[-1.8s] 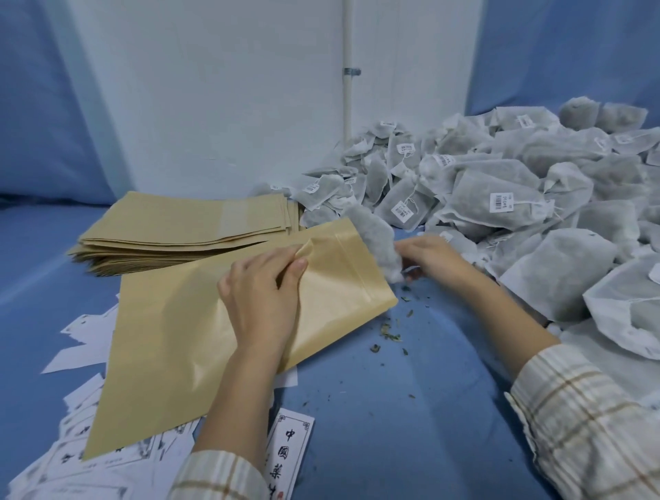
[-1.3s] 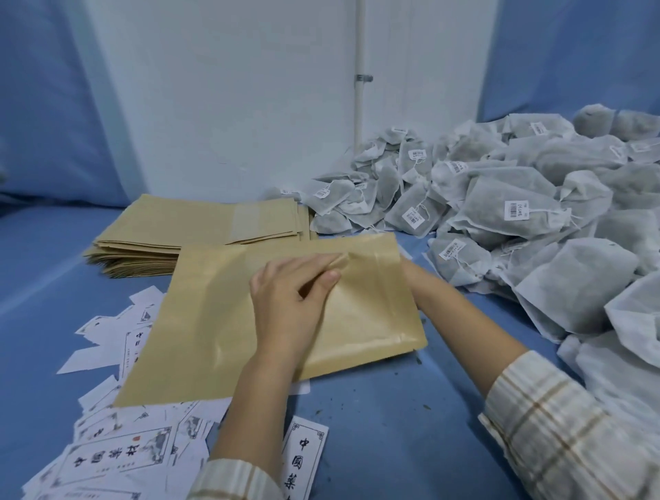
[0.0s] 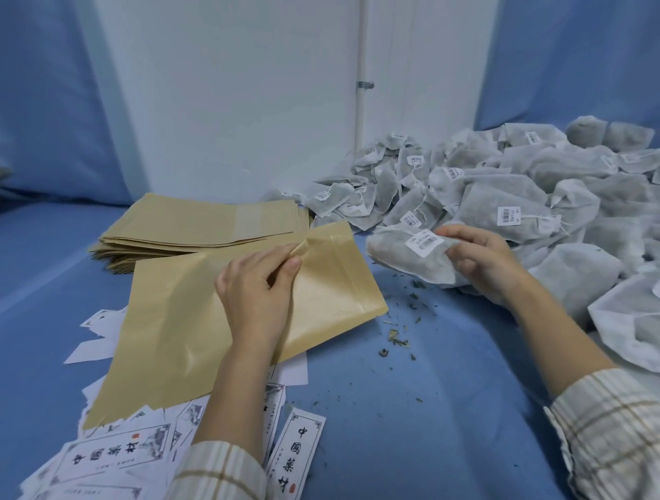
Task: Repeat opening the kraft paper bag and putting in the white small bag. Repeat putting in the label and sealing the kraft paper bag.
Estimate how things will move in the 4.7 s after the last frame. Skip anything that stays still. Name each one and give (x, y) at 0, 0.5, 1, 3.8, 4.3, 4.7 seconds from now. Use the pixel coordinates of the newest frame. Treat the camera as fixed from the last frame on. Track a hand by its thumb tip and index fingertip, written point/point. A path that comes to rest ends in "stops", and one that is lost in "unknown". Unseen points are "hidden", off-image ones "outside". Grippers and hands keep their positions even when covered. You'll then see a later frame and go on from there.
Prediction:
kraft paper pouch with window: (232, 320) (294, 296) (157, 283) (81, 333) (150, 196) (119, 142)
left hand: (294, 254)/(297, 243) (357, 253)/(363, 246) (248, 225)/(259, 212) (153, 333)/(184, 263) (105, 171)/(114, 153) outside

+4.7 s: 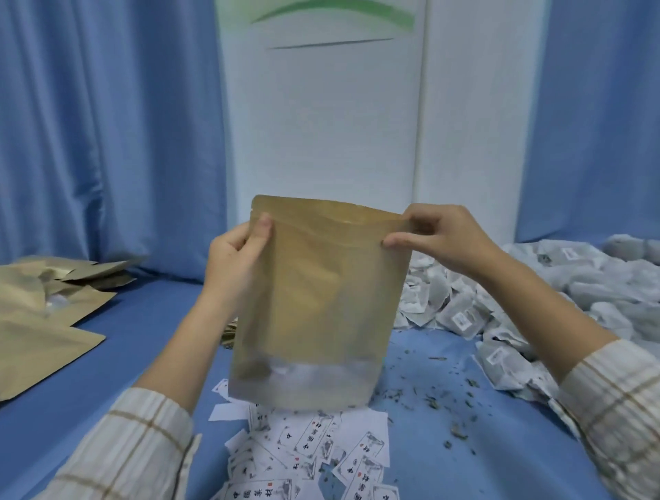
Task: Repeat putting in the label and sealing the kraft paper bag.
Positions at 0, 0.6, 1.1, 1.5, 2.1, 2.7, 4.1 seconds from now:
kraft paper pouch with window: (318, 301) (372, 332) (379, 333) (387, 351) (382, 360) (391, 345) (362, 302)
left hand: (270, 215)/(283, 237) (320, 228)/(325, 255) (353, 233)/(347, 270) (341, 229)/(327, 266) (332, 250)/(334, 259) (355, 251)/(352, 250) (347, 224)/(339, 233)
right hand: (382, 240)/(396, 239) (415, 234)/(417, 220) (362, 217)/(394, 245) (342, 226)/(372, 247) (378, 267)/(402, 263) (361, 265)/(381, 261) (455, 232)/(470, 244)

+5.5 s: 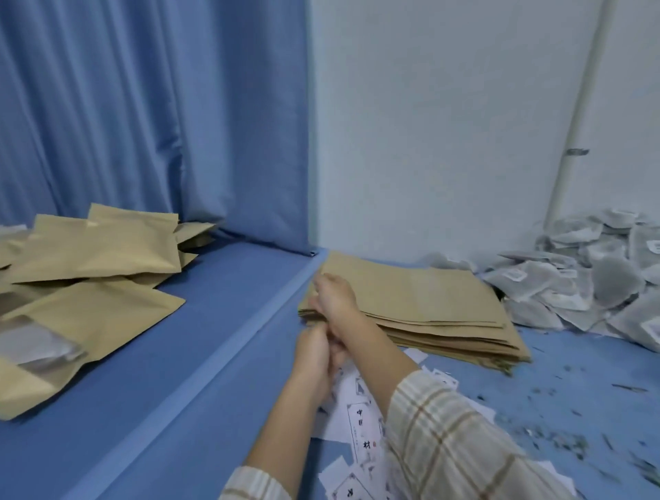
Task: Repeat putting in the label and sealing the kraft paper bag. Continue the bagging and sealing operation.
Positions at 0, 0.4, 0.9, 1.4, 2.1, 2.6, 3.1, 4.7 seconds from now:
kraft paper pouch with window: (407, 292) (412, 295) (427, 306) (596, 433) (553, 468) (555, 489) (573, 445) (565, 479)
left hand: (333, 328)/(341, 332) (359, 325)/(366, 329) (372, 324)/(373, 302) outside/(559, 368) (618, 438)/(603, 440) (574, 414)/(578, 453) (591, 432)/(570, 424) (636, 439)/(643, 407)
right hand: (310, 273)/(308, 279) (359, 322)/(371, 303) (402, 352)/(391, 325) (594, 367)/(605, 401) (607, 453)/(602, 451) (601, 464)/(578, 455) (659, 460)/outside (652, 444)/outside

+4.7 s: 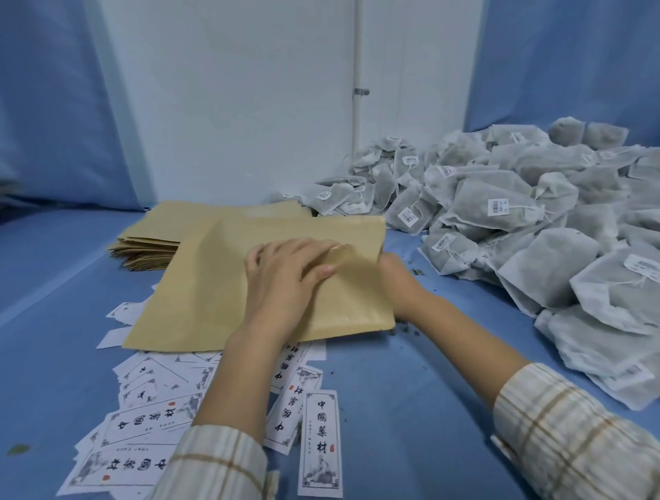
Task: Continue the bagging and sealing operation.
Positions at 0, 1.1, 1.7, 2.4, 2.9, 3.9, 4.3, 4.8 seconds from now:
kraft paper pouch with window: (263, 281) (331, 266) (326, 284) (303, 286) (341, 263) (346, 261) (344, 273) (320, 280)
small white herb sachet: (448, 250) (419, 248) hidden hidden hidden hidden hidden hidden
small white herb sachet: (549, 266) (549, 266) (568, 255) (473, 236) (469, 296) hidden hidden hidden
left hand: (333, 259)/(339, 239) (379, 248)/(386, 226) (388, 252)/(397, 235) (366, 245)/(371, 226) (394, 261)/(401, 238) (399, 246)/(409, 223) (398, 245)/(404, 214) (374, 242)/(381, 223)
right hand: (369, 274)/(373, 282) (414, 262)/(411, 243) (500, 271)/(508, 241) (468, 216)/(463, 222) (418, 262)/(422, 261) (422, 237)/(418, 228) (408, 254)/(400, 240) (458, 231)/(445, 222)

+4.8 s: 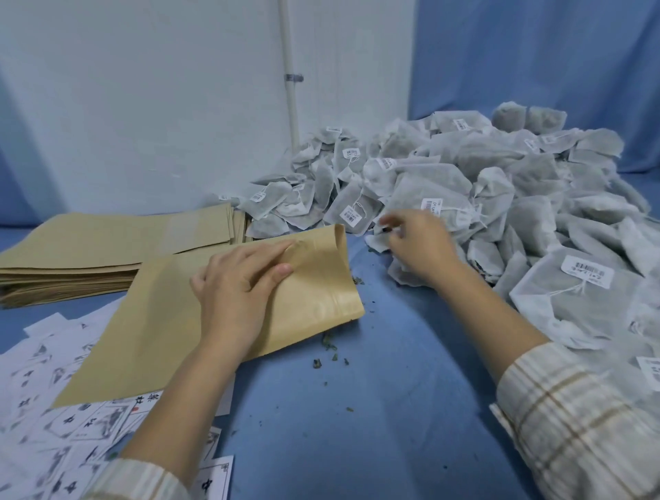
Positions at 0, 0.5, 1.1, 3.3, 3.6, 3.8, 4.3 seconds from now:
kraft paper pouch with window: (217, 311) (197, 316) (227, 306) outside outside outside outside
small white herb sachet: (428, 201) (361, 241) hidden hidden hidden hidden hidden
left hand: (287, 258)/(292, 234) (270, 254)/(274, 233) (303, 265)/(308, 241) outside outside outside outside
right hand: (393, 233)/(379, 223) (378, 262)/(371, 227) (334, 311)/(334, 309) unknown

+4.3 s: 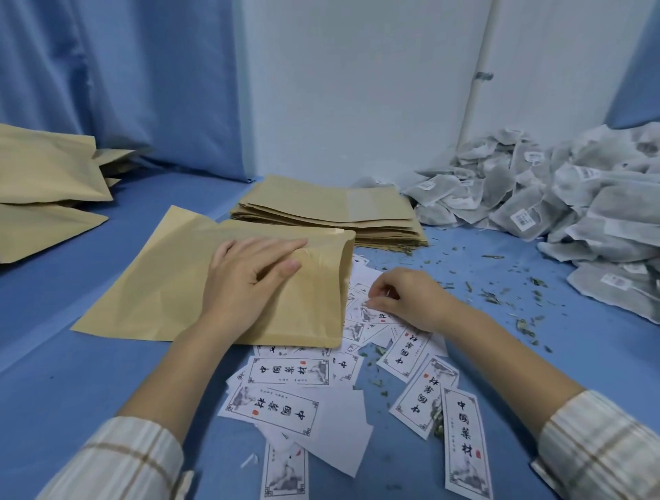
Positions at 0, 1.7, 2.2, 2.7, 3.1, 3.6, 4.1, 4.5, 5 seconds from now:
kraft paper pouch with window: (227, 280) (255, 282) (270, 270) (309, 223) (343, 138) (423, 150) (446, 206) (469, 200) (457, 184)
left hand: (295, 253)/(309, 238) (349, 320)/(339, 223) (305, 319)/(331, 230) (370, 252)/(357, 169) (320, 53)/(323, 95) outside/(365, 20) (370, 49)/(370, 36) (416, 40)/(414, 60) (420, 25)/(399, 54)

